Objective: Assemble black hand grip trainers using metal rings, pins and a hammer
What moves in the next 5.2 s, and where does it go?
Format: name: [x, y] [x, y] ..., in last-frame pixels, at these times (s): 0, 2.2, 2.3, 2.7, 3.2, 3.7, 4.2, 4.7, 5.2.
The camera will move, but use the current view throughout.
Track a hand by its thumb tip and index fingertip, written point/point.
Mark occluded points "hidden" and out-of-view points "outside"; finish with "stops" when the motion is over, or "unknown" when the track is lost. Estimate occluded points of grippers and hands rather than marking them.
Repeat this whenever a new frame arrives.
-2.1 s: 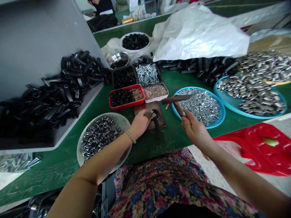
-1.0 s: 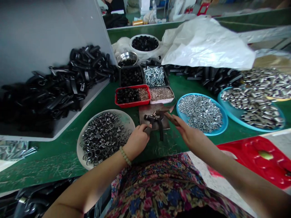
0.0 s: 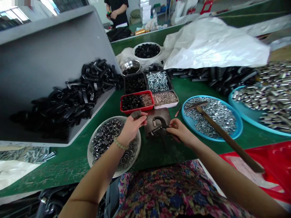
black hand grip trainer: [161, 129] [69, 162] stops
silver bolt: hidden [162, 94] [169, 101] [164, 114] [164, 133] [153, 132] [160, 134] [224, 124] [222, 126]
small black knob: hidden hidden hidden [158, 110] [162, 137] [156, 135] [190, 131] [232, 126] [229, 128]
left hand: [147, 115]/[146, 114] [138, 88]/[141, 87] [139, 89]/[142, 88] [156, 107]/[158, 105] [161, 139]/[162, 133] [137, 129]/[136, 125] [159, 132]/[156, 126] [202, 123]/[202, 125] [198, 121]/[198, 121]
right hand: [165, 128]/[168, 127] [161, 95]/[162, 94] [168, 103]/[167, 100] [163, 115]/[162, 112] [166, 131]/[164, 129] [158, 135]/[155, 133] [168, 144]/[159, 140] [233, 129]/[232, 122] [230, 131]/[229, 125]

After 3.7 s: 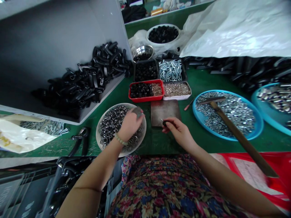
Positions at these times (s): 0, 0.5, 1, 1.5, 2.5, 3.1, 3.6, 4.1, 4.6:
silver bolt: [162, 121] [170, 124] [246, 122] [244, 124] [200, 130] [189, 128] [178, 120] [178, 114] [182, 112]
small black knob: [165, 125] [204, 125] [257, 125] [253, 127] [208, 141] [198, 133] [185, 126] [182, 119] [188, 117]
left hand: [145, 116]/[145, 113] [169, 121]/[165, 116] [217, 120]/[216, 122] [213, 117]/[212, 117] [196, 128]/[194, 124] [186, 128]/[185, 127] [176, 120]/[186, 118] [180, 106]/[174, 111] [171, 113]/[182, 115]
right hand: [167, 124]/[163, 122] [177, 134]/[168, 129] [258, 128]/[258, 121] [254, 131]/[254, 124] [212, 144]/[204, 139] [199, 134]/[194, 130] [187, 126]/[183, 122] [183, 118]/[180, 116] [190, 116]/[186, 114]

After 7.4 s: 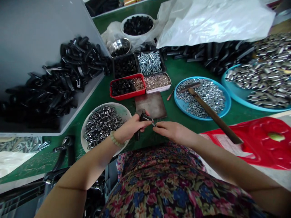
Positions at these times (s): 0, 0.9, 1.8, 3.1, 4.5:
wooden-handled hammer: [211, 112] [211, 112] [211, 112] [211, 112] [204, 97]
black grip handle with slot: [141, 122] [144, 122] [144, 119] [150, 109] [151, 105]
left hand: [153, 121]/[149, 116] [152, 119]/[147, 114] [156, 128]/[149, 109] [151, 114]/[150, 106] [151, 110]/[152, 99]
right hand: [162, 131]/[152, 131] [157, 124]/[155, 118] [152, 124]/[153, 113] [154, 101]/[153, 102] [196, 94]/[195, 87]

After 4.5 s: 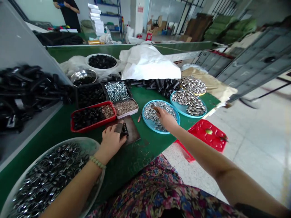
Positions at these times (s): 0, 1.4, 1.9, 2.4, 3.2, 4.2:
wooden-handled hammer: [163, 116] [177, 118] stops
black grip handle with slot: [124, 130] [118, 130] [119, 135] [123, 136] [119, 131] [116, 134]
shiny metal spring: hidden hidden hidden [183, 105] [130, 125] [107, 121]
left hand: [125, 135]/[124, 124] [123, 124]/[114, 120] [125, 127]/[117, 126] [121, 125]/[119, 126] [127, 133]/[120, 120] [112, 123]/[113, 125]
right hand: [158, 114]/[156, 108] [181, 103]/[183, 103] [185, 98]/[184, 98] [183, 97]/[186, 101] [129, 129]/[128, 127] unknown

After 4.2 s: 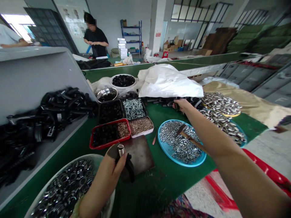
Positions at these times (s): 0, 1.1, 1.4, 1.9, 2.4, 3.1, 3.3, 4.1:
black grip handle with slot: [128, 165] [121, 199] [128, 200] [118, 172] [129, 170] [129, 170] [129, 170] [135, 168]
curved black grip handle: hidden [163, 194] [153, 195] [103, 167] [128, 155] [128, 155] [128, 155] [136, 154]
shiny metal spring: [121, 150] [133, 169] [132, 166] [129, 166] [140, 161] stops
left hand: [126, 152]/[126, 152] [134, 175]/[131, 172] [134, 170]/[133, 171] [123, 174]/[124, 163] unknown

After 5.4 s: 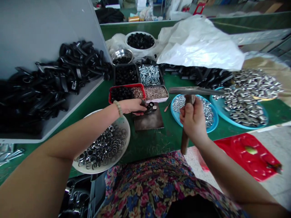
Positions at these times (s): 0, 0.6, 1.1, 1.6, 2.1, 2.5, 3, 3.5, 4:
wooden-handled hammer: [188, 115] [172, 118] [191, 115] [199, 109] stops
black grip handle with slot: [146, 111] [148, 123] [148, 125] [145, 118] [145, 120] [145, 120] [144, 121] [146, 120] [148, 122]
curved black grip handle: [145, 104] [149, 116] [145, 116] [154, 123] stops
shiny metal spring: [154, 108] [156, 119] [156, 119] [152, 112] stops
left hand: [146, 110]/[148, 110] [148, 127]/[146, 108] [146, 126]/[152, 119] [147, 112]/[143, 113] [154, 90]/[152, 91] [153, 87]/[151, 90] [148, 109]/[150, 108] [150, 114]/[148, 115] [150, 116]/[148, 117]
right hand: [176, 110]/[172, 102] [167, 118]/[163, 112] [185, 113]/[184, 106] [157, 91]/[157, 92] [160, 97]/[157, 97] [156, 108]/[156, 109] [156, 111]/[156, 113] [156, 112]/[154, 113] [171, 112]/[166, 109]

